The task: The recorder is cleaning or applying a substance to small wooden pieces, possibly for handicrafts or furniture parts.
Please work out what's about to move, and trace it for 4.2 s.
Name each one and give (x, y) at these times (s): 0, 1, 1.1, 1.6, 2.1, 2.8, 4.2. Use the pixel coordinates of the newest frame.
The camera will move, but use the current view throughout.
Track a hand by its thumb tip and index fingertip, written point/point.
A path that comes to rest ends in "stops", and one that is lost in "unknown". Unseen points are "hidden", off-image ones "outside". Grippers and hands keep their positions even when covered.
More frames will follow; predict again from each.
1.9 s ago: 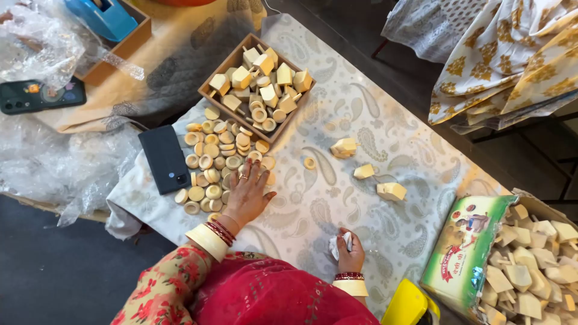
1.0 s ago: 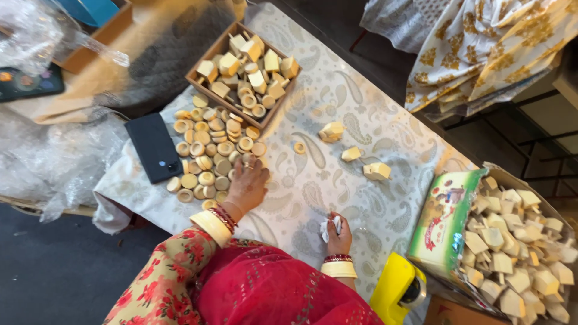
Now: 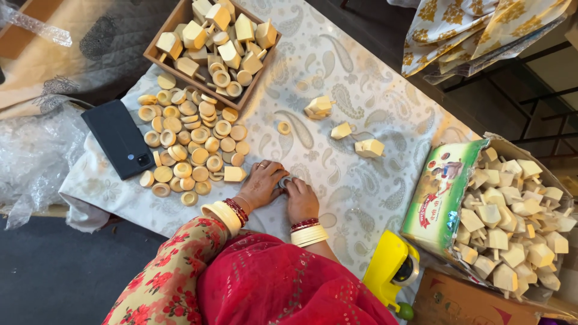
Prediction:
small white wiping cloth: (286, 181) (296, 191) (291, 189) (294, 193) (301, 195) (292, 193) (311, 205)
round wooden disc: (286, 190) (287, 188) (285, 190) (289, 194) (292, 199) (298, 192) (320, 188)
left hand: (281, 190)/(287, 174) (287, 192)/(286, 183) (286, 192)/(284, 184) (290, 199)/(286, 193) (295, 201)/(291, 196) (279, 200)/(282, 194) (298, 183)/(295, 186)
right hand: (290, 193)/(287, 182) (299, 193)/(299, 181) (293, 198)/(294, 182) (304, 197)/(298, 184) (297, 201)/(296, 186) (287, 199)/(288, 189) (310, 204)/(306, 196)

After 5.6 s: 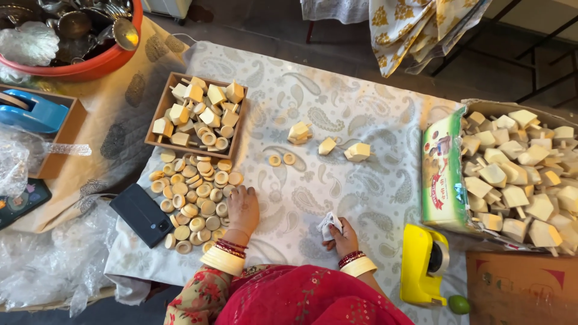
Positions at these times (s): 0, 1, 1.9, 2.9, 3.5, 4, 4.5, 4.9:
small white wiping cloth: (330, 226) (309, 216) (316, 223) (316, 228) (316, 241) (319, 240) (314, 227) (317, 227)
round wooden disc: hidden hidden (318, 212) hidden (305, 235) (307, 227) (303, 228) (294, 222)
left hand: (252, 198)/(250, 193) (301, 217)/(312, 204) (307, 224)/(313, 209) (308, 241)/(307, 236) (302, 242)/(306, 232) (307, 232)/(306, 227) (296, 236)/(302, 208) (300, 225)/(301, 212)
right hand: (331, 224)/(329, 223) (307, 230)/(308, 199) (318, 217)/(313, 201) (325, 233)/(313, 210) (316, 236)/(309, 216) (317, 235)/(311, 217) (315, 232)/(310, 218) (320, 227)/(317, 216)

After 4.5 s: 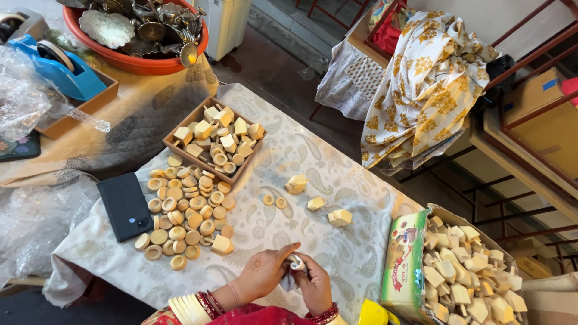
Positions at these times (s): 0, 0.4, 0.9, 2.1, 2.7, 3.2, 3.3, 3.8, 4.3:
small white wiping cloth: (294, 265) (301, 265) (296, 264) (285, 287) (286, 286) (285, 287) (284, 286) (300, 244) (294, 251)
round wooden disc: (293, 259) (288, 250) (290, 251) (277, 196) (284, 182) (279, 187) stops
round wooden disc: hidden hidden hidden hidden hidden hidden hidden (287, 231) (295, 244)
left hand: (284, 266)/(296, 241) (287, 258)/(291, 246) (285, 252)/(294, 251) (276, 205)/(272, 199) (270, 195)/(271, 182) (232, 213)/(234, 209) (233, 213)/(237, 207) (281, 225)/(289, 222) (288, 243)/(298, 243)
right hand: (294, 270)/(293, 256) (303, 265)/(304, 254) (292, 269)/(291, 253) (284, 280)/(284, 276) (285, 282)/(285, 276) (285, 280)/(285, 276) (285, 279)/(285, 274) (310, 247)/(310, 234) (296, 258)/(297, 251)

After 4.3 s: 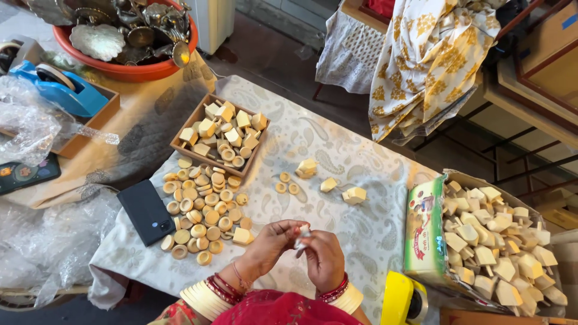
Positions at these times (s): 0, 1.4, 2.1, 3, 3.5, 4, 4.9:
small white wiping cloth: (303, 237) (304, 239) (320, 240) (313, 252) (302, 252) (298, 251) (299, 262)
round wooden disc: (303, 230) hidden (305, 242) (298, 243) (290, 234) (283, 227) (280, 179)
left hand: (297, 230)/(307, 229) (298, 246)/(298, 238) (298, 249)/(306, 219) (299, 248)/(296, 243) (299, 251)/(297, 244) (281, 228)/(281, 226) (278, 179)/(274, 176)
right hand: (306, 244)/(305, 238) (311, 247)/(304, 232) (327, 233)/(324, 219) (309, 244)/(312, 238) (304, 252)/(300, 235) (295, 249)/(293, 241) (299, 253)/(298, 249)

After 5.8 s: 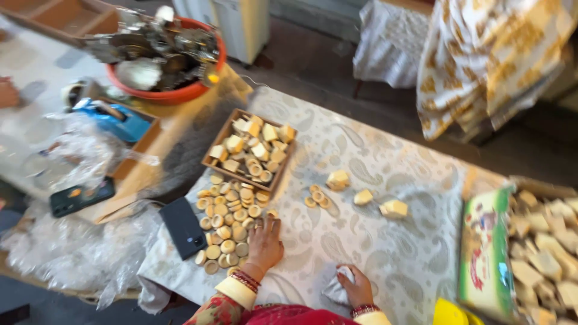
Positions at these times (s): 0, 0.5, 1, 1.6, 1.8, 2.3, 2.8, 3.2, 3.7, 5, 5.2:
small white wiping cloth: (338, 284) (347, 272) (344, 282) (337, 281) (336, 285) (340, 284) (326, 257) (324, 254) (330, 272) (341, 282) (343, 268)
wooden disc with dark spot: (273, 215) (278, 215) (292, 224) (309, 235) (314, 239) (320, 241) stops
round wooden disc: hidden hidden hidden hidden hidden (298, 227) hidden hidden hidden (343, 259) (341, 261)
left hand: (279, 241)/(277, 220) (283, 250)/(286, 235) (284, 246)/(287, 237) (309, 241)/(311, 228) (316, 247)/(316, 234) (297, 234)/(296, 221) (320, 253)/(325, 251) (318, 251)/(323, 248) (327, 262)/(330, 264) (338, 269)/(336, 258) (337, 274)/(333, 260)
right hand: (338, 274)/(338, 268) (344, 263)/(346, 257) (346, 272)/(348, 264) (340, 271)/(339, 265) (338, 271)/(343, 268) (340, 270)/(341, 268) (334, 270)/(330, 247) (329, 261)/(327, 247) (337, 272)/(332, 256) (341, 267)/(340, 247) (351, 273)/(340, 248)

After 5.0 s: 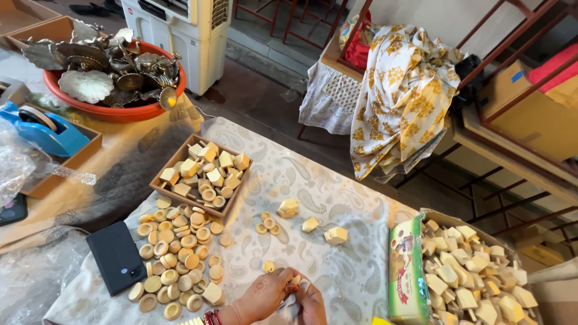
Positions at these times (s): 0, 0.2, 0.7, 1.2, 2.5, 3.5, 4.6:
small white wiping cloth: (291, 303) (293, 289) (298, 297) (290, 287) (298, 289) (304, 301) (311, 304)
round wooden disc: (295, 279) (293, 281) (288, 287) (277, 283) (282, 281) (272, 274) (255, 213)
left hand: (293, 287)/(290, 277) (292, 292)/(288, 278) (280, 287)/(277, 289) (281, 290)/(275, 280) (283, 287)/(284, 275) (275, 288)/(282, 267) (257, 216)/(254, 205)
right hand: (292, 288)/(291, 269) (301, 294)/(291, 270) (300, 287)/(297, 273) (283, 296)/(283, 276) (290, 287)/(291, 283) (300, 299)/(299, 291) (311, 304)/(316, 298)

